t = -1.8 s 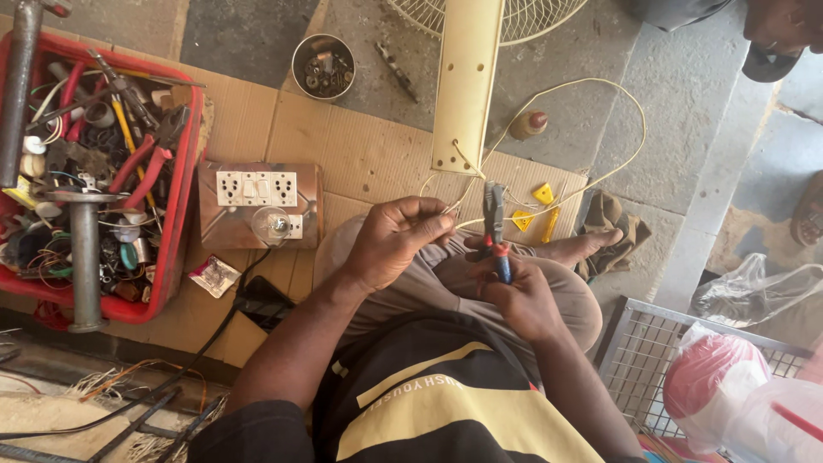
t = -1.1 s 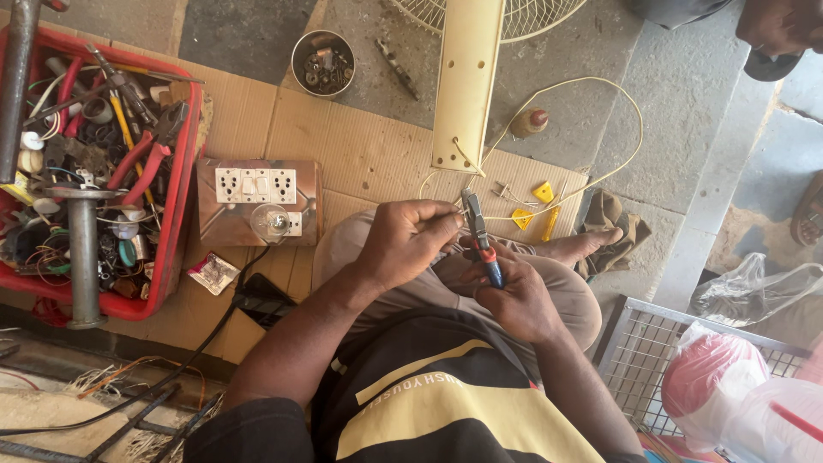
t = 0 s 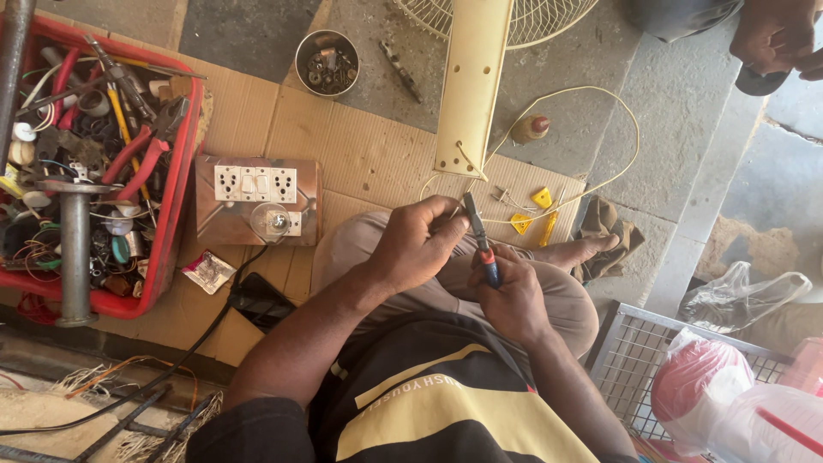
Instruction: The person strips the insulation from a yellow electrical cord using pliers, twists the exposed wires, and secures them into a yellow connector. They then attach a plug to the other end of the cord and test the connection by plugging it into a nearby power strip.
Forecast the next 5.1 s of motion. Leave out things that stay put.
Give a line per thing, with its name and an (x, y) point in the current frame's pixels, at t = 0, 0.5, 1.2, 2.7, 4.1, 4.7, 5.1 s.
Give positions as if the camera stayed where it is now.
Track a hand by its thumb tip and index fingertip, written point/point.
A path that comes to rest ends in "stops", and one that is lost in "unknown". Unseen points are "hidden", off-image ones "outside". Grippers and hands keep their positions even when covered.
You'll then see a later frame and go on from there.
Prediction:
red and blue handled pliers: (482, 243) (471, 252) (529, 334) (569, 326) stops
pale yellow electrical cord: (621, 100) (627, 94) (628, 110) (680, 89) (670, 81) (666, 76) (661, 73)
left hand: (461, 222)/(462, 221) (451, 225)/(452, 234) (457, 232)/(471, 230) (487, 260)/(484, 253) (481, 249)/(479, 246) (484, 246)/(480, 242) (479, 239)/(484, 241)
right hand: (480, 286)/(473, 284) (472, 311)/(462, 308) (544, 385)/(532, 376) (493, 254)/(488, 266) (488, 239)/(490, 243) (514, 223)/(499, 249) (495, 233)/(491, 234)

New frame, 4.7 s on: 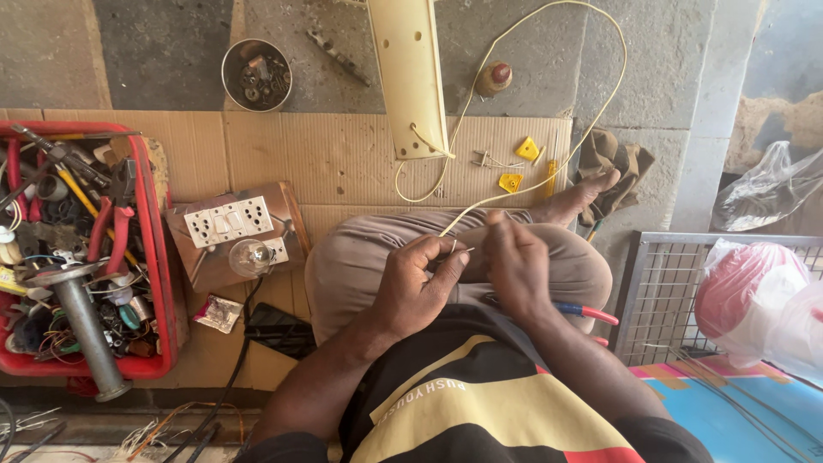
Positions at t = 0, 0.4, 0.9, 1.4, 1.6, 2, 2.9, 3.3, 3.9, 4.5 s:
pale yellow electrical cord: (613, 22) (606, 21) (646, 40) (657, 49) (653, 45) (650, 47) (647, 39) (643, 35) (601, 34) (589, 34)
left hand: (463, 257)/(461, 251) (456, 252)/(464, 251) (432, 253)/(433, 247) (422, 243)/(427, 245) (423, 242)/(430, 243) (421, 238)/(424, 238) (432, 246)/(432, 256) (432, 243)/(435, 242) (450, 243)/(455, 240) (447, 250)/(456, 234)
right hand: (497, 215)/(489, 244) (473, 238)/(471, 240) (463, 223)/(461, 230) (448, 234)/(450, 239) (444, 227)/(451, 233) (436, 222)/(446, 235) (438, 219)/(451, 237) (487, 201)/(464, 220) (477, 222)/(467, 228) (477, 222)/(461, 224)

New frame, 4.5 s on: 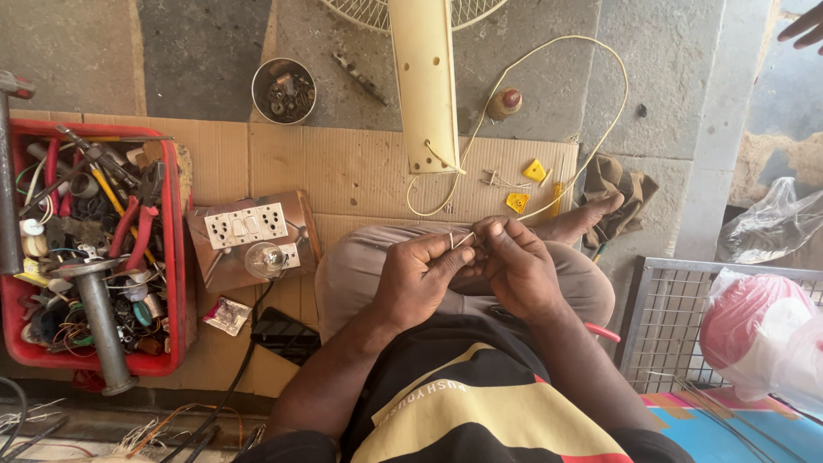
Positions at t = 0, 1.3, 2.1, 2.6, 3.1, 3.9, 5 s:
left hand: (468, 254)/(478, 240) (469, 260)/(468, 236) (467, 261)/(473, 256) (467, 258)/(473, 253) (463, 257)/(463, 253) stops
right hand: (498, 229)/(482, 231) (485, 241)/(474, 239) (502, 252)/(496, 219) (483, 256)/(478, 246) (473, 245)/(476, 253) (467, 261)/(465, 252) (470, 247)/(466, 249)

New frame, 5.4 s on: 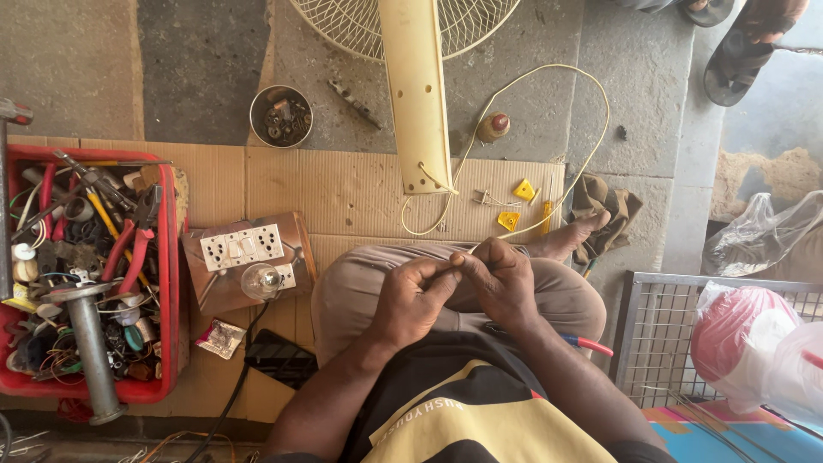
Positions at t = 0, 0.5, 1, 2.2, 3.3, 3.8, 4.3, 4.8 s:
white two-pin plug insert: (482, 197) (482, 197) (482, 197) (484, 181) (343, 172) (316, 349) hidden hidden
yellow handled screwdriver: (545, 215) (545, 215) (545, 215) (545, 215) hidden (556, 182) (553, 205) (549, 219)
silver and pink foil packet: (220, 338) (220, 338) (220, 338) (220, 338) (220, 338) (220, 338) (205, 329) (188, 293)
left hand: (456, 277)/(459, 267) (461, 273)/(460, 263) (457, 261)/(457, 247) (374, 244)/(352, 227) (333, 164)/(338, 155) (297, 312)/(307, 310) (213, 320)/(220, 334) (179, 296)/(184, 297)
right hand: (458, 259)/(477, 274) (493, 242)/(482, 247) (474, 257)/(466, 259) (469, 184)/(479, 163) (534, 173)/(560, 171) (540, 160)/(554, 145) (551, 177)/(547, 164) (552, 181)/(551, 169)

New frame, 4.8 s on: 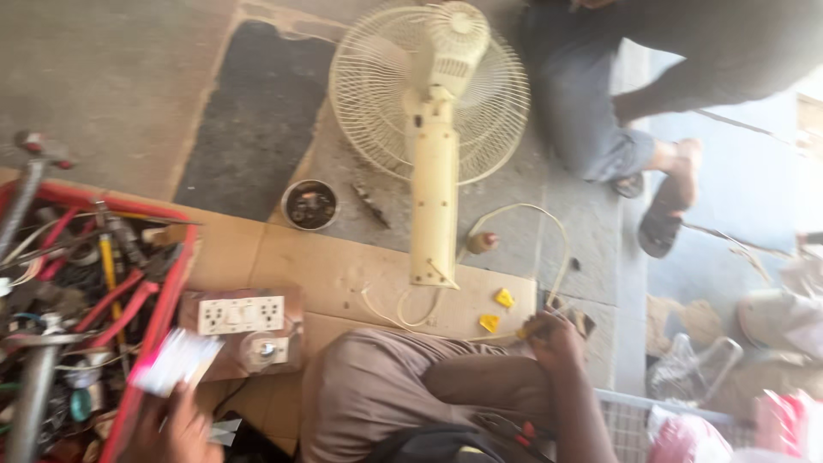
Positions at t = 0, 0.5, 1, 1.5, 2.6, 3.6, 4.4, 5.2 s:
yellow handled screwdriver: (529, 331) (532, 332) (490, 322) (454, 339) (453, 349) (453, 343) (457, 342) (460, 327)
silver and pink foil packet: (175, 361) (405, 203) stops
left hand: (175, 361)/(175, 364) (381, 293)/(384, 277) (423, 295)/(423, 291) (420, 299)/(419, 296) (421, 306)/(419, 300) (424, 308)/(421, 301) (425, 307)/(422, 302) (432, 311)/(429, 309)
right hand: (537, 296)/(535, 286) (546, 301)/(548, 286) (498, 319)/(489, 311) (457, 333)/(458, 332) (460, 330)/(448, 353) (455, 336)/(462, 332) (458, 342)/(457, 334) (436, 328)/(435, 322)

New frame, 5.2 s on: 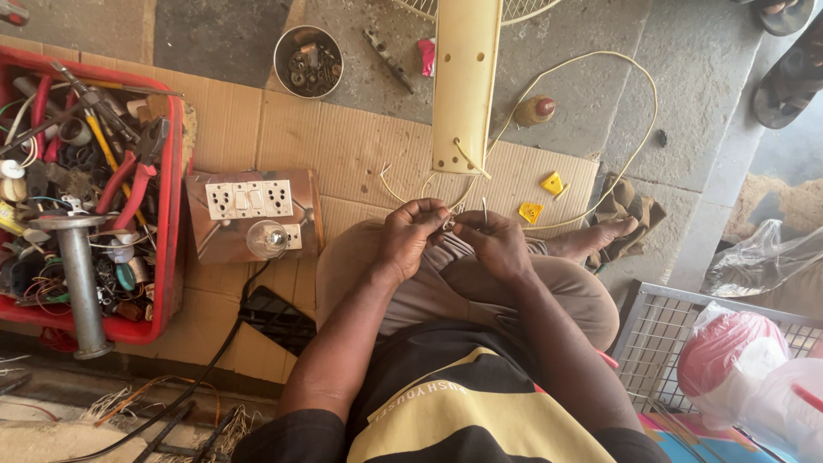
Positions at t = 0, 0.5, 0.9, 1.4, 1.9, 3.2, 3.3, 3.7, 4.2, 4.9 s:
white two-pin plug insert: (447, 221) (446, 217) (446, 215) (440, 215) (441, 213) (444, 214) (444, 214) (442, 213) (444, 212) (434, 206)
yellow handled screwdriver: (485, 220) (530, 209) (487, 220) (480, 228) (479, 236) (490, 236) (486, 236) (481, 234) (492, 235) (474, 227)
left hand: (449, 205)/(446, 201) (445, 204)/(447, 199) (445, 209)/(443, 193) (440, 201)/(437, 192) (440, 201)/(437, 195) (445, 203)/(441, 195) (445, 201)/(439, 193) (444, 200)/(440, 195) (442, 200)/(441, 194) (429, 194)/(428, 189)
right hand: (452, 225)/(453, 217) (516, 195)/(526, 181) (462, 229)/(464, 217) (484, 235)/(484, 226) (485, 243)/(483, 233) (475, 240)/(486, 222) (486, 221)/(474, 242) (473, 237)/(477, 232) (484, 233)/(488, 212) (472, 203)/(467, 204)

